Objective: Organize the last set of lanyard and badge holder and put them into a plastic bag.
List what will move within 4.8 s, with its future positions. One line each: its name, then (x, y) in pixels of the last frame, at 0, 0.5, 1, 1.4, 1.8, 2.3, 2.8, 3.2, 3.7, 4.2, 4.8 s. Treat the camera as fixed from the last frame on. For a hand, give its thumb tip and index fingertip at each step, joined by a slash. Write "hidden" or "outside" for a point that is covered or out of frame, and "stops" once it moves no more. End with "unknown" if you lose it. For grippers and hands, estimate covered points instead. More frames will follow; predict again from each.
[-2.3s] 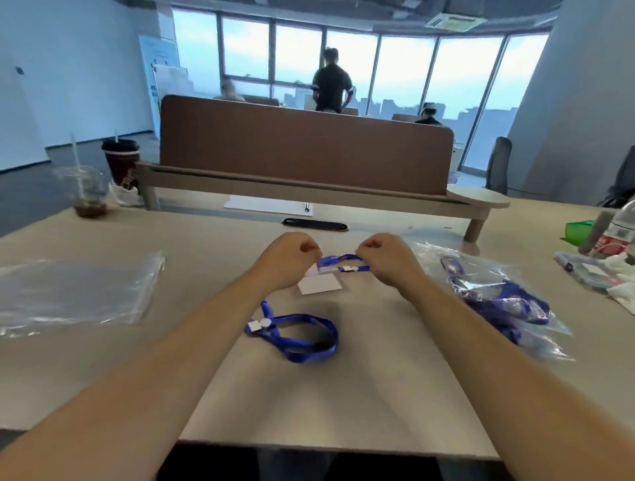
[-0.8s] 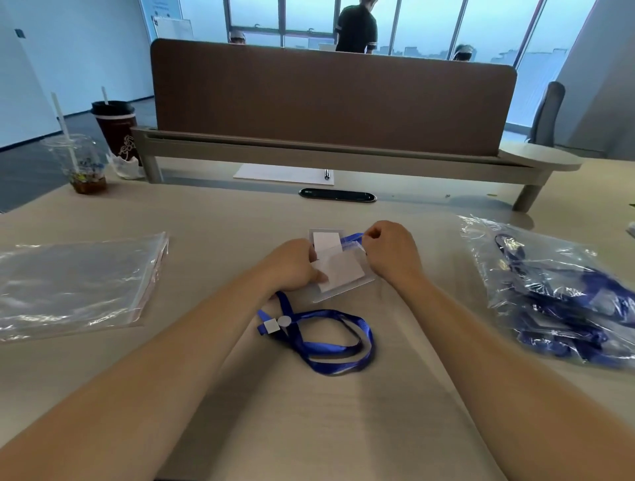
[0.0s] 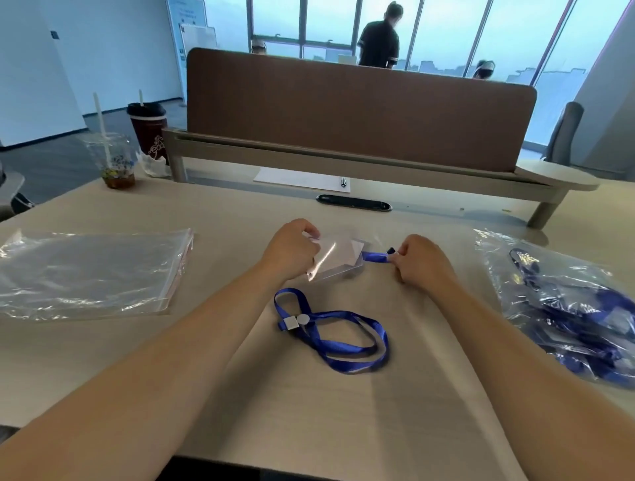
blue lanyard: (378, 257) (387, 251) (385, 264) (381, 267) (380, 238) (401, 218) (388, 214) (400, 271) (364, 277) (353, 254) (331, 242)
clear badge holder with white card: (335, 258) (332, 229) (343, 265) (345, 278) (339, 260) (340, 247) (329, 238) (317, 218) (298, 227) (332, 282) (328, 220)
left hand: (315, 248)/(321, 237) (310, 222)/(309, 214) (330, 232)/(327, 223) (341, 253)/(336, 239) (326, 239)/(325, 224) (325, 226)/(323, 213) (314, 217)/(309, 205) (295, 202)/(290, 195) (277, 212)/(276, 207) (316, 245)/(320, 236) (300, 213)/(296, 202)
right hand: (391, 257)/(400, 263) (377, 207)/(369, 211) (352, 235)/(355, 232) (346, 243)/(350, 233) (387, 236)/(382, 228) (411, 197)/(396, 212) (388, 170)/(372, 169) (364, 246)/(359, 246) (334, 265)/(320, 259) (353, 231)/(348, 225) (332, 251)/(325, 256)

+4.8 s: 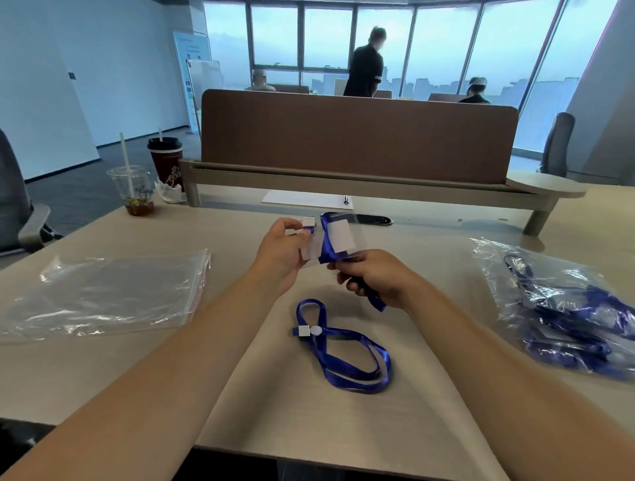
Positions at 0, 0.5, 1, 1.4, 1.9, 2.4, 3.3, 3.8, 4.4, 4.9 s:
blue lanyard: (337, 256) (319, 266) (325, 281) (310, 287) (277, 292) (242, 283) (254, 270) (292, 267) (289, 289) (289, 274)
clear badge holder with white card: (334, 237) (322, 263) (333, 287) (323, 295) (292, 303) (250, 287) (259, 278) (300, 276) (299, 295) (298, 280)
clear zip bag: (111, 293) (111, 293) (111, 293) (111, 293) (111, 293) (109, 296) (116, 289) (182, 275) (210, 272) (221, 273)
left hand: (309, 232)/(305, 222) (302, 240)/(304, 237) (320, 260)/(317, 247) (310, 266)/(308, 261) (279, 270)/(268, 261) (204, 277)/(192, 273) (188, 266)/(193, 261) (232, 280)/(234, 278) (247, 282)/(250, 280) (263, 269)/(262, 272)
right hand: (339, 265)/(333, 269) (338, 269)/(338, 269) (334, 269)/(332, 240) (322, 271)/(312, 257) (291, 277)/(282, 262) (253, 275)/(251, 266) (262, 263)/(266, 250) (303, 263)/(303, 253) (299, 281)/(299, 275) (301, 271)/(304, 268)

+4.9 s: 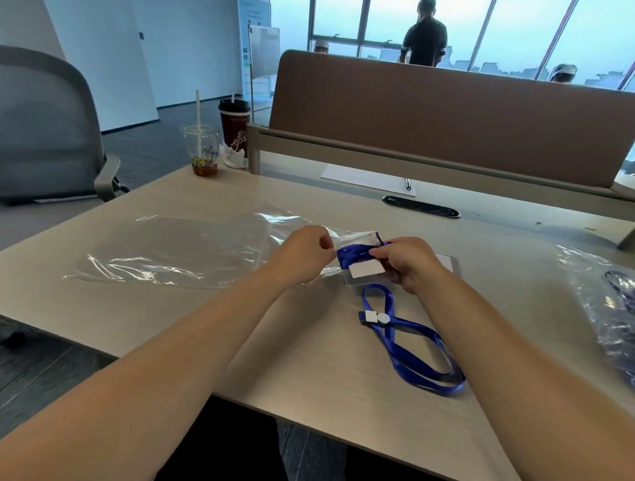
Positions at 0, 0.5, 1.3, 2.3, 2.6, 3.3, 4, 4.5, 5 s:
clear badge holder with white card: (364, 262) (362, 264) (351, 260) (344, 261) (343, 262) (343, 261) (354, 255) (365, 263) (358, 265)
clear zip bag: (288, 243) (292, 249) (309, 242) (311, 242) (315, 243) (320, 250) (345, 246) (358, 242) (353, 247)
left hand: (331, 245)/(329, 249) (329, 257)/(326, 261) (333, 243)/(336, 247) (330, 240)/(330, 246) (332, 241)/(334, 246) (341, 237)/(333, 252) (323, 231)/(320, 239) (314, 198)/(323, 205) (302, 210)/(312, 218)
right hand: (368, 254)/(371, 251) (373, 255)/(373, 261) (364, 252)/(367, 258) (357, 239)/(361, 254) (360, 248)/(361, 256) (365, 237)/(367, 245) (393, 235)/(388, 235) (394, 214)/(398, 203) (401, 223)/(400, 225)

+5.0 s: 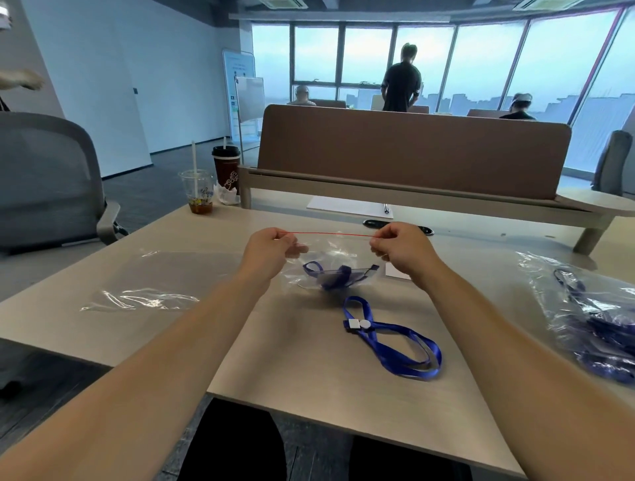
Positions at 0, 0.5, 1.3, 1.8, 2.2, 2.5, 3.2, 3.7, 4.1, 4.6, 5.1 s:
clear zip bag: (332, 263) (333, 270) (329, 274) (331, 276) (330, 272) (331, 272) (332, 268) (338, 271) (338, 270) (343, 270) (331, 259)
left hand: (288, 236)/(297, 242) (304, 243)/(310, 245) (297, 248)/(300, 249) (302, 252)/(304, 257) (293, 250)/(297, 253) (298, 251)/(298, 255) (301, 248)/(303, 249) (327, 254)/(328, 253) (317, 255)/(319, 261) (322, 256)/(325, 263) (301, 244)/(286, 233)
right hand: (372, 241)/(371, 242) (330, 250)/(331, 242) (307, 253)/(307, 251) (312, 255)/(311, 254) (315, 254)/(316, 256) (329, 259)/(327, 260) (348, 255)/(346, 255) (343, 259)/(341, 259) (358, 260)/(357, 258) (373, 256)/(373, 257) (373, 252)/(369, 258)

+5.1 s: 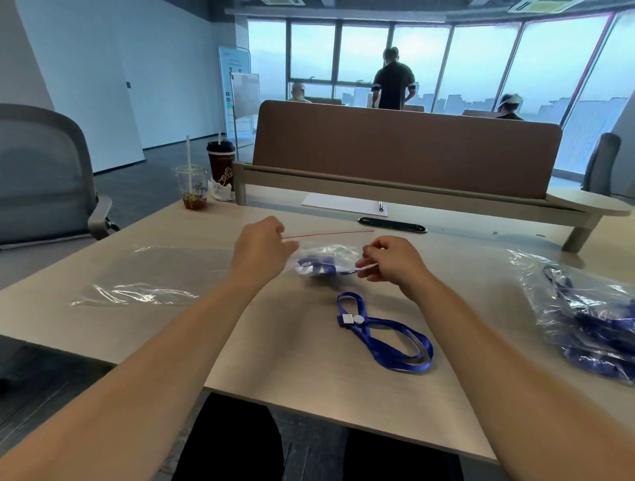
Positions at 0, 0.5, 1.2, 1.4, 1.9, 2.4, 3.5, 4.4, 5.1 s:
blue lanyard: (321, 267) (336, 261) (522, 260) (591, 269) (569, 297) (558, 312) (571, 296) stops
clear badge holder with white card: (323, 268) (337, 262) (523, 259) (595, 267) (573, 295) (567, 306) (566, 296) stops
clear zip bag: (325, 254) (337, 231) (558, 198) outside (620, 267) (600, 298) (579, 289) stops
clear badge holder with white card: (406, 268) (406, 268) (406, 268) (406, 268) (406, 268) (406, 268) (402, 267) (392, 274) (344, 264)
left hand: (296, 239)/(281, 228) (283, 204)/(291, 210) (496, 142)/(490, 131) (565, 138)/(562, 119) (616, 211)/(573, 186) (593, 256)/(582, 248) (397, 259)/(397, 262) (383, 260)/(382, 258) (329, 262)/(325, 255)
right hand: (367, 247)/(363, 254) (395, 205)/(388, 210) outside outside outside outside (423, 263)/(422, 266) (394, 279)/(409, 267) (376, 279)/(388, 282)

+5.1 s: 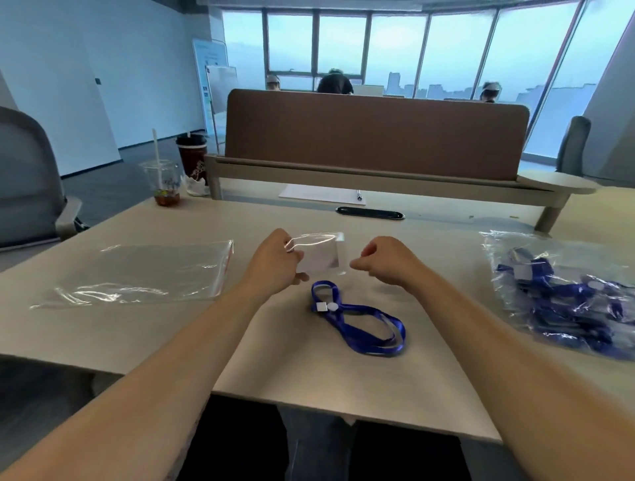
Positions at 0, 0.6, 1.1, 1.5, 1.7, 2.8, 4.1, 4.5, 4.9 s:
clear badge holder with white card: (317, 254) (314, 259) (335, 276) (334, 271) (328, 262) (307, 243) (322, 245) (331, 259) (319, 262)
blue lanyard: (359, 322) (355, 301) (348, 277) (343, 271) (339, 263) (330, 262) (320, 249) (333, 256) (314, 255)
left hand: (299, 252)/(294, 245) (294, 256)/(299, 245) (321, 248)/(316, 249) (321, 257)/(312, 245) (311, 245)/(302, 235) (289, 229)/(287, 228) (309, 239)/(310, 222) (324, 257)/(333, 247) (311, 277)/(307, 255)
right hand: (348, 266)/(361, 269) (354, 274)/(354, 278) (339, 236)/(333, 237) (343, 241)/(337, 230) (361, 241)/(359, 234) (329, 264)/(319, 266) (335, 263)/(322, 269) (334, 242)/(322, 257) (323, 258)/(316, 258)

